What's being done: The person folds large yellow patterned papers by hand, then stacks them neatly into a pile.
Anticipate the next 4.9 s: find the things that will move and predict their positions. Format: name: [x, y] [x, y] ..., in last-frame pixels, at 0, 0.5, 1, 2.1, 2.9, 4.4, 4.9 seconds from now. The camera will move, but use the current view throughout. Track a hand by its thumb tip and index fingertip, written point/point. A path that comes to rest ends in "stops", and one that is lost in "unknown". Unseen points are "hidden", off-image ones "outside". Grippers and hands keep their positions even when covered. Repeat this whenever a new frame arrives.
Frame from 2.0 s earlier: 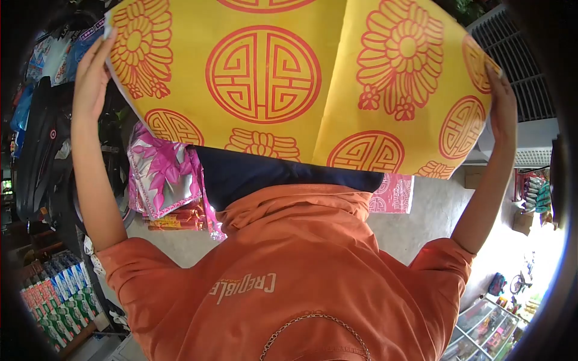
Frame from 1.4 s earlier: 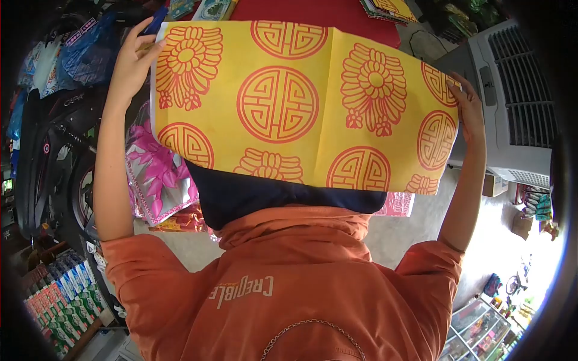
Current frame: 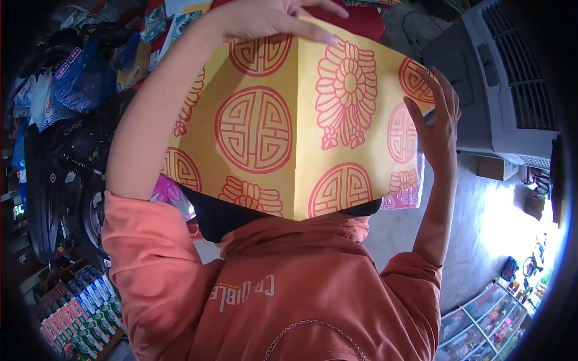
large yellow paper with red patterns: [298, 122] hidden hidden [434, 93] [169, 99] [235, 134] [308, 137]

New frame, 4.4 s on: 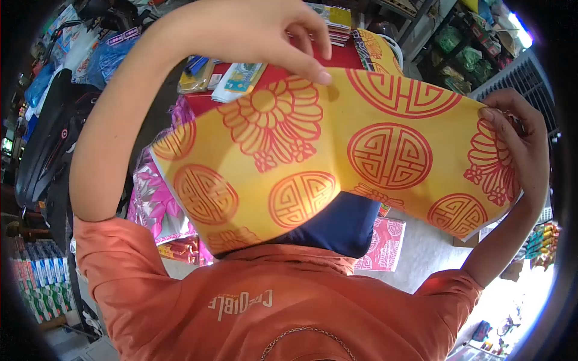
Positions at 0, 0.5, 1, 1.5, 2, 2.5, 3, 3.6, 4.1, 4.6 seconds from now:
large yellow paper with red patterns: [336, 144] [373, 154] [395, 84] [331, 79] [321, 80] [322, 20] [300, 104] [299, 106] [320, 11] [322, 18]
left hand: [340, 77]/[314, 52] [359, 93]/[344, 84] outside outside outside [236, 28]/[277, 46] [263, 87]/[266, 90] [262, 84]/[266, 87] outside [287, 4]/[285, 1]
right hand: [486, 113]/[488, 110] [518, 148]/[523, 121] [472, 215]/[492, 177] [455, 56]/[456, 22] outside/[390, 7] [370, 10]/[374, 2] [310, 163]/[315, 142] [351, 117]/[352, 115] [379, 19]/[380, 14] [368, 25]/[373, 20]

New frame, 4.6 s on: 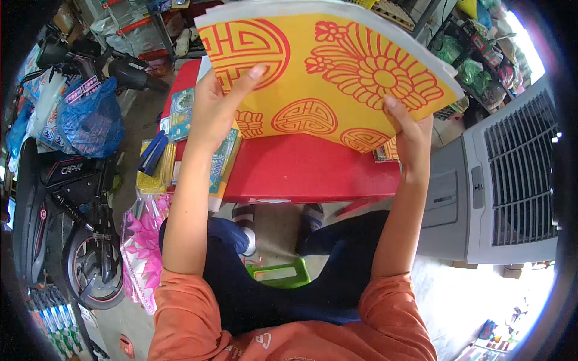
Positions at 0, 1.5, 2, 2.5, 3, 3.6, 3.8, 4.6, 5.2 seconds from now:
large yellow paper with red patterns: [314, 86] [297, 141] [305, 149] [295, 141] [299, 167] [287, 187] [294, 183] [295, 187] [297, 181]
left hand: [254, 68]/[253, 55] [323, 158]/[319, 127] [256, 146]/[236, 122] [232, 148]/[220, 140] [227, 164]/[225, 155] [220, 200]/[215, 180] [230, 217]/[231, 197] [234, 218]/[235, 200] [215, 210]/[211, 186]
right hand: [387, 96]/[392, 80] [349, 161]/[347, 160] [357, 164]/[350, 168] [345, 165]/[349, 166] [363, 183]/[354, 183] [355, 194]/[351, 184] [361, 190]/[357, 180] [352, 218]/[343, 210] [375, 215]/[368, 201]

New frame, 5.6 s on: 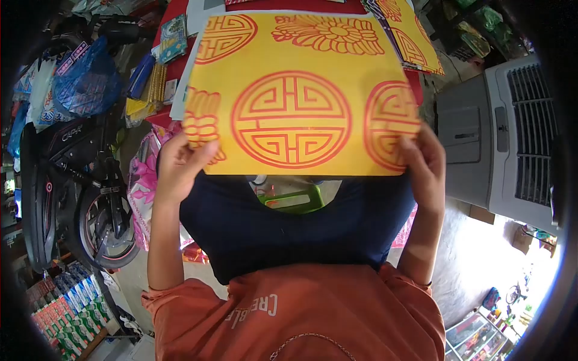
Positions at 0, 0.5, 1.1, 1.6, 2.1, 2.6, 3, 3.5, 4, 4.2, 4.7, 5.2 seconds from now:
large yellow paper with red patterns: [298, 81] [310, 114] [313, 116] [317, 118] [333, 118] [344, 131] [351, 133] [361, 236] [338, 141] [333, 111] [304, 61] [297, 59]
left hand: [210, 143]/[214, 129] [228, 160]/[237, 148] [220, 152]/[230, 155] [236, 154]/[237, 159] [237, 149]/[244, 145] [241, 156]/[232, 117] [221, 159]/[226, 139] unknown
right hand: [403, 141]/[397, 124] [391, 172]/[382, 162] [394, 175]/[393, 156] [391, 196]/[394, 171] [399, 194]/[404, 166] [400, 213]/[415, 185] [429, 200]/[439, 184] unknown

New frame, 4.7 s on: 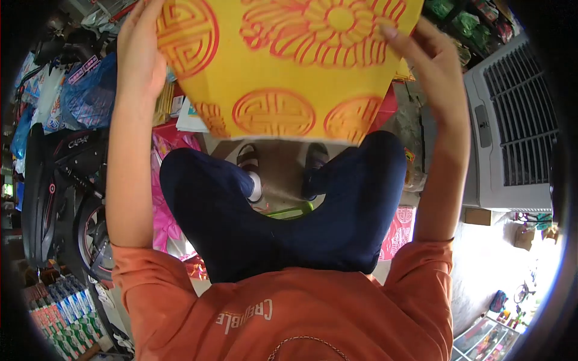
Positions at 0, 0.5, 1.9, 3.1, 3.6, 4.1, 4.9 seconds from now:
left hand: outside [200, 95]/[221, 75] [228, 30]/[236, 34] [221, 37]/[228, 40] [225, 41]/[228, 46] [231, 33]/[230, 31] [228, 23]/[227, 23]
right hand: [395, 27]/[387, 17] [365, 105]/[352, 84] [356, 35]/[353, 32] [353, 38]/[354, 43] [356, 38]/[353, 45] [349, 31]/[350, 28] [357, 45]/[353, 37]

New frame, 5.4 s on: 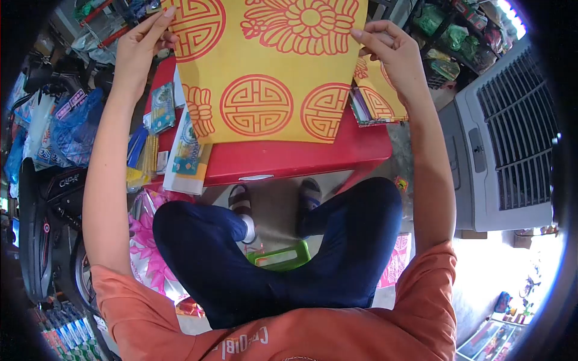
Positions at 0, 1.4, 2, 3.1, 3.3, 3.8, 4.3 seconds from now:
large yellow paper with red patterns: [264, 65] [187, 315] [186, 286] [215, 249] [218, 243] [224, 237] [230, 235]
left hand: [162, 21]/[169, 16] [121, 297]/[127, 278] [112, 300]/[112, 285] [157, 296]/[133, 283] [224, 308]/[204, 288] [213, 296]/[196, 275] [213, 295]/[192, 275]
right hand: [359, 38]/[363, 36] [232, 345]/[227, 354] [237, 304]/[206, 300] [315, 246]/[295, 238] [315, 244]/[295, 237] [311, 250]/[293, 231] [323, 237]/[304, 228]

